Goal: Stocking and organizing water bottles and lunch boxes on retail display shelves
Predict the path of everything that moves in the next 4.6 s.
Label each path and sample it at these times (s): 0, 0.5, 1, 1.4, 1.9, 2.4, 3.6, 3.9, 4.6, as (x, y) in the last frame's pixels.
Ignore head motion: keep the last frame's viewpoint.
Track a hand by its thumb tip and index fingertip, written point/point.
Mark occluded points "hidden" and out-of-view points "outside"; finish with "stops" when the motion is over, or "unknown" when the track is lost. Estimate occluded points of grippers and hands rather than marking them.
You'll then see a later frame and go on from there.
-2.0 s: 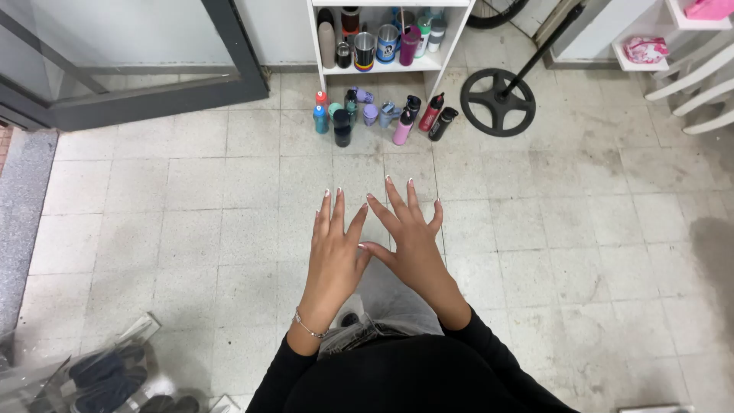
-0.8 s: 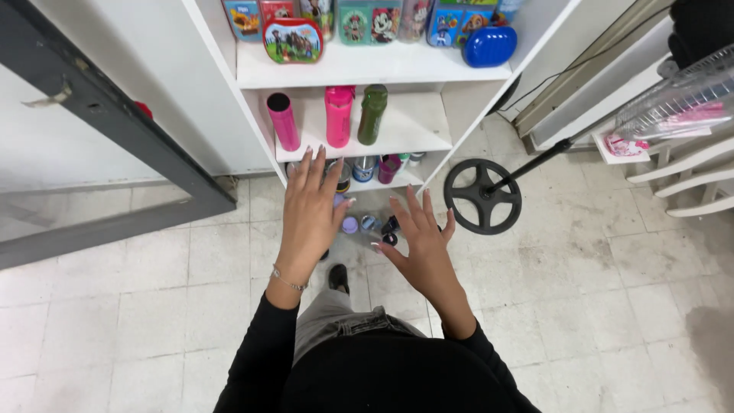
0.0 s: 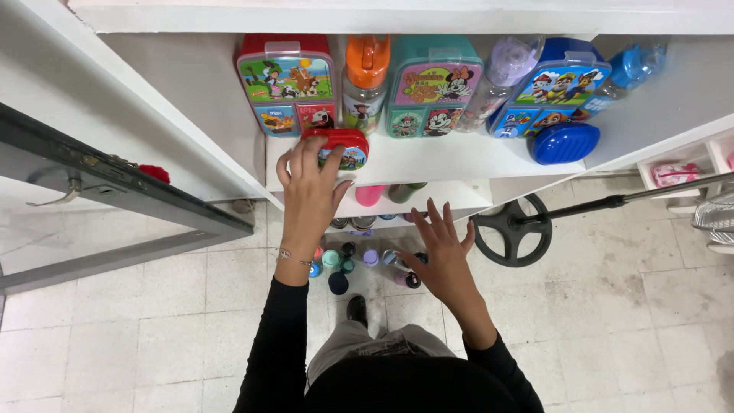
small red cartoon snack box: (337, 149) (378, 190) (492, 231) (515, 254) (516, 397) outside outside outside outside
blue oval ribbed box: (564, 143) (564, 143) (558, 166) (553, 219) (546, 395) outside outside outside outside
left hand: (347, 184)/(341, 148) (369, 207)/(376, 177) (488, 248)/(487, 219) (524, 271)/(504, 239) (517, 409)/(494, 367) outside outside outside outside
right hand: (399, 254)/(412, 212) (486, 212)/(511, 171) (548, 192)/(586, 135) (542, 242)/(573, 195) outside/(570, 363) outside outside outside outside

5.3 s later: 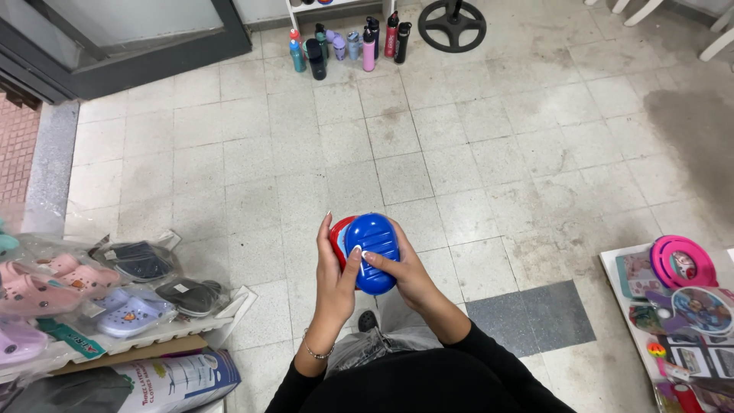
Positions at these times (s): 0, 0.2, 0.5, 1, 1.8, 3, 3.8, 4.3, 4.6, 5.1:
small red cartoon snack box: (344, 241) (356, 239) (341, 228) (344, 232) (379, 255) outside outside outside outside outside
blue oval ribbed box: (373, 252) (384, 252) (360, 265) (360, 273) (415, 269) outside outside outside outside outside
left hand: (358, 248)/(329, 215) (371, 255)/(339, 217) (350, 265)/(320, 225) (355, 296)/(318, 233) (370, 266)/(364, 232) outside outside outside outside outside
right hand: (361, 253)/(376, 212) (380, 244)/(391, 209) (367, 271)/(371, 219) (361, 280)/(368, 222) (432, 268)/(430, 241) outside outside outside outside outside

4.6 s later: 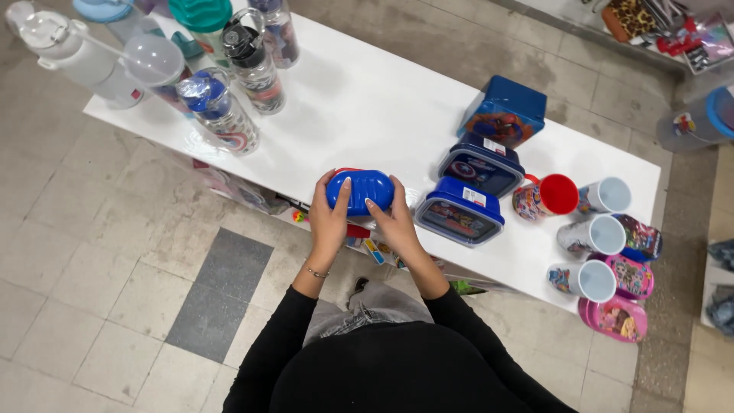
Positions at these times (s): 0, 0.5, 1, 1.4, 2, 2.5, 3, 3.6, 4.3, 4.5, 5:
small red cartoon snack box: (353, 176) (360, 201) stops
left hand: (351, 181)/(335, 171) (334, 198)/(316, 178) (380, 250)/(374, 220) (427, 308)/(431, 277) (420, 308)/(422, 276) (435, 262)/(427, 227) (433, 235)/(422, 196) (430, 243)/(422, 203) (298, 266)/(273, 237) (223, 315)/(185, 296) outside
right hand: (368, 200)/(390, 175) (361, 197)/(393, 164) (396, 254)/(439, 228) (434, 315)/(482, 301) (423, 313)/(469, 294) (436, 290)/(470, 266) (467, 266)/(490, 254) (454, 258)/(497, 243) (328, 257)/(352, 217) (254, 290)/(254, 245) outside

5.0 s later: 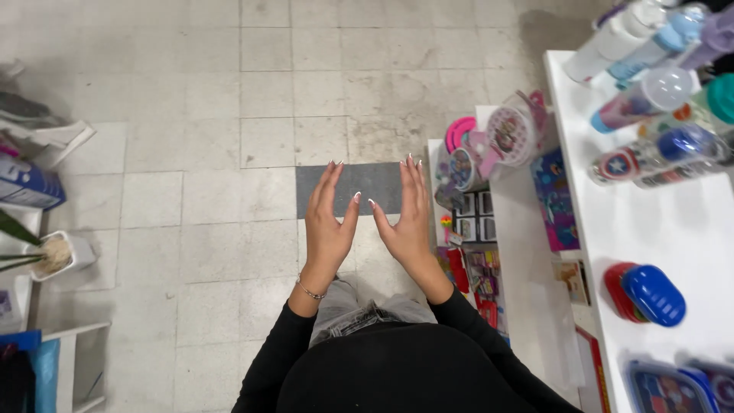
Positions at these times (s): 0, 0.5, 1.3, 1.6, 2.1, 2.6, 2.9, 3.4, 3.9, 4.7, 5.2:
left hand: (358, 197)/(342, 163) (221, 164)/(197, 140) outside outside outside outside outside outside outside outside outside
right hand: (371, 203)/(399, 163) (242, 164)/(247, 116) outside outside outside outside outside outside outside outside outside

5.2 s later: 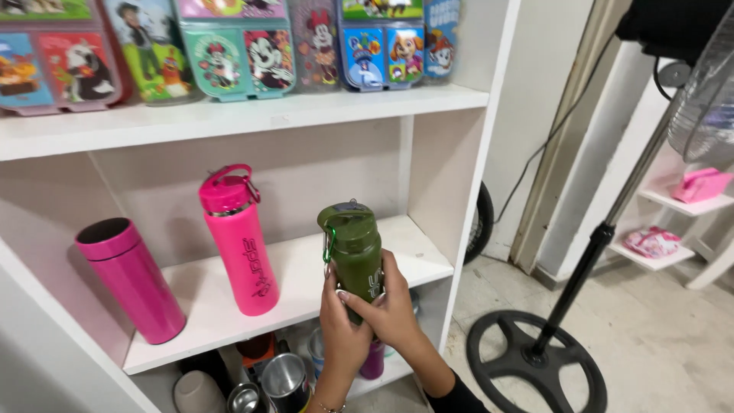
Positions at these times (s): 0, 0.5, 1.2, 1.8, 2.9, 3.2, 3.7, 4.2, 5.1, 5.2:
olive green sport bottle: (357, 262) (530, 356) outside outside outside hidden hidden hidden hidden hidden
left hand: (378, 300)/(331, 264) (531, 391)/(504, 333) outside outside outside outside outside outside (278, 299)/(265, 274) (266, 286)/(231, 259)
right hand: (341, 291)/(361, 255) (515, 359)/(540, 339) outside outside outside outside outside outside (268, 292)/(297, 240) (243, 283)/(287, 227)

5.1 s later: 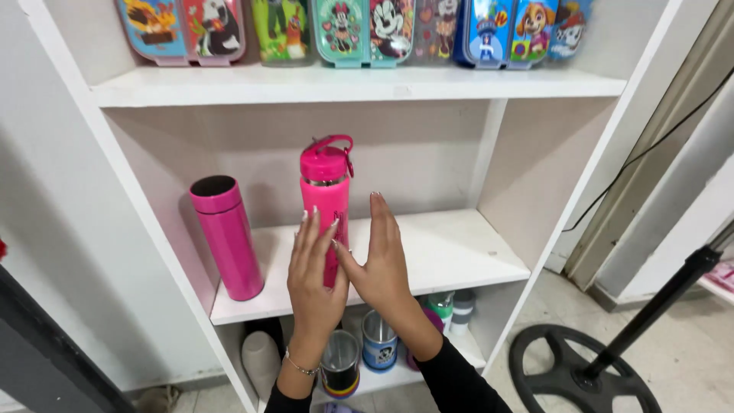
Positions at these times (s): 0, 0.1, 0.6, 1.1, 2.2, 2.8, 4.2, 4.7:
bright pink sport bottle with loop lid: (327, 212) (327, 212) (329, 205) (421, 252) outside outside outside outside
left hand: (344, 252)/(337, 224) (335, 238)/(306, 203) (334, 207)/(303, 177) (407, 257)/(394, 211) outside outside outside outside
right hand: (337, 243)/(372, 194) (315, 229)/(363, 179) (301, 203)/(350, 150) (403, 237)/(458, 182) outside outside outside outside

